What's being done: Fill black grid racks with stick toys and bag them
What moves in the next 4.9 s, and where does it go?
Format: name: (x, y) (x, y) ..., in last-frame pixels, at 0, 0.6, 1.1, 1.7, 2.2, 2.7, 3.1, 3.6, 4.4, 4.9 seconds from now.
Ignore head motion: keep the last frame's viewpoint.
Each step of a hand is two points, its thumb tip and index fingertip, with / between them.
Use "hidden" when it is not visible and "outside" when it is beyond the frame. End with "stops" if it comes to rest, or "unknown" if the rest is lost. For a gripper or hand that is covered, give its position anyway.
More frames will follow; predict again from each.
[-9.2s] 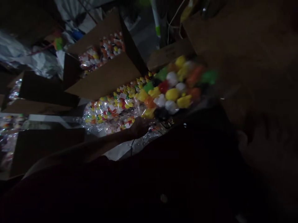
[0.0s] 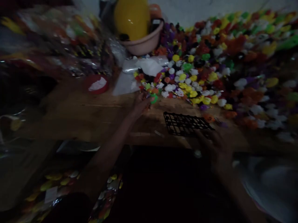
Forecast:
black grid rack: (187, 125) (168, 121) (169, 120) (173, 118) (176, 117) (177, 119) (176, 118) (172, 118) stops
green-headed stick toy: (154, 98) (171, 115) (180, 113) (181, 103) (183, 111) (186, 114) (182, 113) (181, 121) (180, 124) (175, 124)
orange pumpkin stick toy: hidden (157, 105) (160, 111) (162, 118) (163, 117) (161, 108) (157, 111) (136, 105) (153, 93) (149, 99)
left hand: (156, 96)/(150, 94) (162, 109)/(160, 109) (154, 131)/(161, 129) (162, 122)/(165, 105) (163, 123)/(171, 101) (168, 119)/(168, 119) (166, 117)/(164, 116) (145, 113)/(140, 111) (160, 101)/(157, 101) (158, 108)/(155, 107)
right hand: (199, 143)/(192, 133) (180, 115)/(175, 112) (184, 122)/(184, 126) (172, 112)/(174, 120) (171, 121)/(174, 124) (167, 122)/(167, 120) (164, 121)/(164, 119) (180, 126)/(176, 121) (181, 126)/(176, 121) (178, 124)/(175, 120)

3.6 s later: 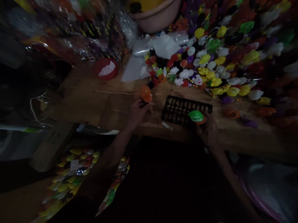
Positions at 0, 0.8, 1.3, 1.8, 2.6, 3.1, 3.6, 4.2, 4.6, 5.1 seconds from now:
green-headed stick toy: (196, 116) (194, 120) (189, 119) (198, 106) (181, 117) (181, 118) (181, 118) (185, 116) (187, 117) (184, 115)
orange pumpkin stick toy: (146, 95) (166, 81) (161, 87) (146, 97) (157, 81) (160, 83) (164, 83) (171, 84) (168, 86) (169, 83)
left hand: (155, 104)/(150, 101) (174, 91)/(171, 91) (170, 99)/(168, 98) (158, 104)/(152, 104) (165, 91)/(164, 89) (166, 95)/(164, 92) (166, 95)/(166, 94) (170, 95)/(168, 94) (168, 96)/(168, 95) (167, 98)/(168, 93)
right hand: (195, 121)/(190, 116) (195, 122)/(190, 116) (193, 119)/(189, 114) (197, 114)/(191, 109) (187, 118)/(184, 108) (186, 118)/(184, 108) (188, 118)/(186, 108) (190, 117)/(185, 109) (187, 117)/(184, 109) (187, 118)/(184, 109)

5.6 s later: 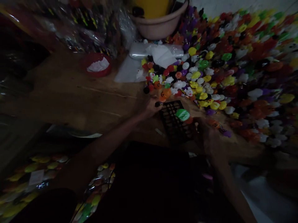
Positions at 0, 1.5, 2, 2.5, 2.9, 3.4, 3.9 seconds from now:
green-headed stick toy: (183, 115) (177, 95) (173, 96) (170, 100) stops
left hand: (162, 105)/(162, 104) (163, 106)/(163, 103) (164, 106)/(163, 104) (167, 106)/(163, 104) (167, 106)/(164, 101) (168, 107)/(165, 103) (169, 107)/(165, 104)
right hand: (188, 123)/(186, 122) (164, 102)/(164, 105) (173, 104)/(170, 103) unknown

